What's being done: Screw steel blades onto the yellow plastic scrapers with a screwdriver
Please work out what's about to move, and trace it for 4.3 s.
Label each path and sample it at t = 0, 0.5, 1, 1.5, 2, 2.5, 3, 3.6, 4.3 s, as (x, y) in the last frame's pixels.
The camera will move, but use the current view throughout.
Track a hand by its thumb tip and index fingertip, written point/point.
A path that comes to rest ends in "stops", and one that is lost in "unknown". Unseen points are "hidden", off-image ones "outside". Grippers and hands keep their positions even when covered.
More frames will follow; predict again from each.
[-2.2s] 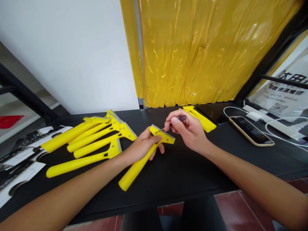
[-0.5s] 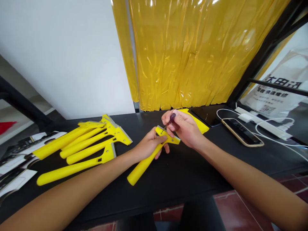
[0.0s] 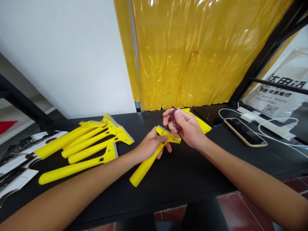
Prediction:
small purple-handled screwdriver: (170, 121) (169, 120) (170, 119) (171, 118) (194, 106) (180, 119) (170, 128) (169, 130) hidden
yellow plastic scraper: (152, 156) (151, 156) (151, 156) (151, 156) (148, 149) (134, 137) (136, 139) (136, 145) (133, 145)
yellow plastic clamp plate: hidden hidden hidden hidden hidden hidden (161, 133) (161, 134) (175, 119)
steel scraper blade: (169, 132) (169, 132) (169, 131) (171, 133) (168, 125) (161, 127) (164, 132) (164, 137) (165, 142)
left hand: (170, 134)/(167, 134) (169, 135)/(166, 134) (169, 135)/(167, 134) (170, 136)/(168, 134) (168, 129)/(165, 127) (160, 133)/(158, 131) (154, 138)/(155, 131) (154, 144)/(153, 138) (151, 141)/(152, 139)
right hand: (175, 111)/(165, 116) (177, 109)/(167, 114) (175, 110)/(172, 112) (178, 107)/(170, 108) (196, 97)/(188, 100) (165, 122)/(161, 121) (163, 146)/(158, 125) (162, 148)/(156, 123) (176, 127)/(173, 110)

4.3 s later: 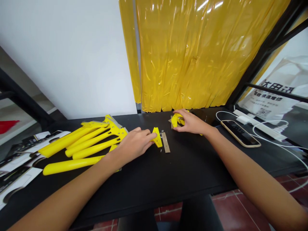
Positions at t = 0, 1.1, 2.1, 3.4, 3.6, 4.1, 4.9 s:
yellow plastic scraper: (135, 145) (132, 145) (133, 144) (194, 122) (194, 123) (193, 123) (194, 119)
yellow plastic scraper: (84, 162) (84, 162) (84, 162) (84, 162) (84, 162) (80, 167) (128, 143)
steel scraper blade: (166, 142) (165, 143) (179, 126) (177, 125) (177, 125) (177, 125) hidden
steel scraper blade: (119, 148) (119, 148) (119, 148) (119, 148) (119, 148) (115, 164) (150, 117)
left hand: (153, 141)/(153, 140) (150, 140)/(151, 137) (151, 140)/(153, 137) (123, 131)/(123, 130) (115, 146)/(115, 140) (100, 167)/(92, 164) (147, 132)/(143, 139)
right hand: (176, 129)/(173, 112) (170, 157)/(160, 135) (178, 119)/(173, 118) (190, 120)/(195, 119) (188, 119)/(195, 120) (189, 116)/(196, 117) (191, 99)/(188, 104)

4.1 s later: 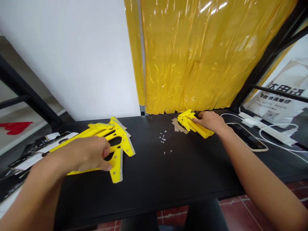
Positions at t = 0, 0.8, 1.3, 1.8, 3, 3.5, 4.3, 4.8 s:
small purple-handled screwdriver: hidden (202, 106) (174, 125) (169, 126) (168, 127) (170, 127) (173, 131) (172, 131)
yellow plastic scraper: (89, 167) (133, 145) (139, 152) (141, 154) (140, 156) (142, 159) stops
steel scraper blade: (122, 165) (151, 121) (145, 122) (146, 126) (145, 127) (148, 129) (153, 130) (151, 130)
left hand: (106, 168)/(99, 165) (152, 135)/(148, 141) (152, 130)/(150, 138) (153, 133)/(150, 143) (152, 135)/(151, 144) (155, 138)/(152, 148) stops
right hand: (193, 118)/(200, 119) (195, 102)/(193, 106) (173, 127)/(171, 125) (171, 127)/(169, 126) (171, 125)/(169, 126) (171, 124)/(175, 129) (172, 133)/(168, 129) (172, 132)/(172, 132)

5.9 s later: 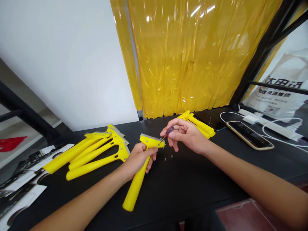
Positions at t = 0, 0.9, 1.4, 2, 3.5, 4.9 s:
small purple-handled screwdriver: (167, 133) (168, 134) (170, 135) (168, 136) (166, 138) (157, 136)
steel scraper blade: (153, 137) (154, 138) (154, 138) (157, 140) (157, 141) (161, 144)
left hand: (159, 147)/(155, 158) (159, 148)/(156, 159) (160, 148)/(156, 160) (161, 150)/(158, 162) (159, 144)/(159, 161) (161, 148)/(164, 155)
right hand: (169, 135)/(167, 128) (171, 132)/(166, 129) (170, 134)/(169, 136) (169, 136)/(164, 135) (169, 141)/(162, 139) (154, 138)/(153, 142)

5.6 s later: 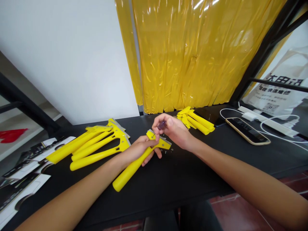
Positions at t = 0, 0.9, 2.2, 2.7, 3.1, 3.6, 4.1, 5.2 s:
yellow plastic scraper: (139, 160) (140, 161) (145, 157) stops
steel scraper blade: (161, 137) (161, 138) (166, 136) (168, 137) (167, 137) (167, 137) (167, 138) (168, 140)
left hand: (160, 140)/(161, 157) (162, 141)/(162, 155) (160, 138)/(163, 136) (162, 141)/(164, 139) (162, 140)/(164, 138) (162, 140)/(164, 137) (162, 141)/(164, 139) (162, 142)/(163, 144)
right hand: (164, 122)/(157, 128) (164, 117)/(162, 124) (160, 122)/(159, 120) (167, 115)/(160, 119) (164, 115)/(164, 117) (167, 114)/(163, 118) (163, 117)/(159, 120) (166, 114)/(161, 115)

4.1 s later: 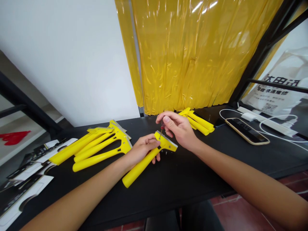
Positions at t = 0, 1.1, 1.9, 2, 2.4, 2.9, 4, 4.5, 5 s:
small purple-handled screwdriver: (162, 126) (164, 125) (179, 115) (181, 113) (167, 137) (168, 137) hidden hidden (170, 136)
yellow plastic scraper: (146, 158) (146, 159) (137, 147) (135, 148) (139, 151) (138, 151) (138, 151) (138, 151) (135, 148)
yellow plastic clamp plate: hidden hidden hidden hidden (161, 142) (161, 141) (178, 120) (183, 121) (184, 120)
steel scraper blade: (167, 139) (169, 140) (156, 124) (157, 126) (164, 141) (163, 139) (164, 143) (164, 143) (163, 145)
left hand: (163, 142)/(165, 140) (163, 142)/(164, 145) (151, 132)/(148, 134) (153, 136)/(152, 136) (152, 148)/(160, 144) (156, 147)/(155, 144) (156, 147)/(157, 143) (156, 147)/(157, 144) (153, 143)/(154, 141)
right hand: (164, 119)/(160, 121) (167, 115)/(162, 117) (181, 103)/(176, 104) (176, 107)/(172, 109) (165, 156)/(155, 135) (166, 152)/(155, 132) (178, 129)/(173, 114) (186, 128)/(181, 117) (169, 142)/(164, 142)

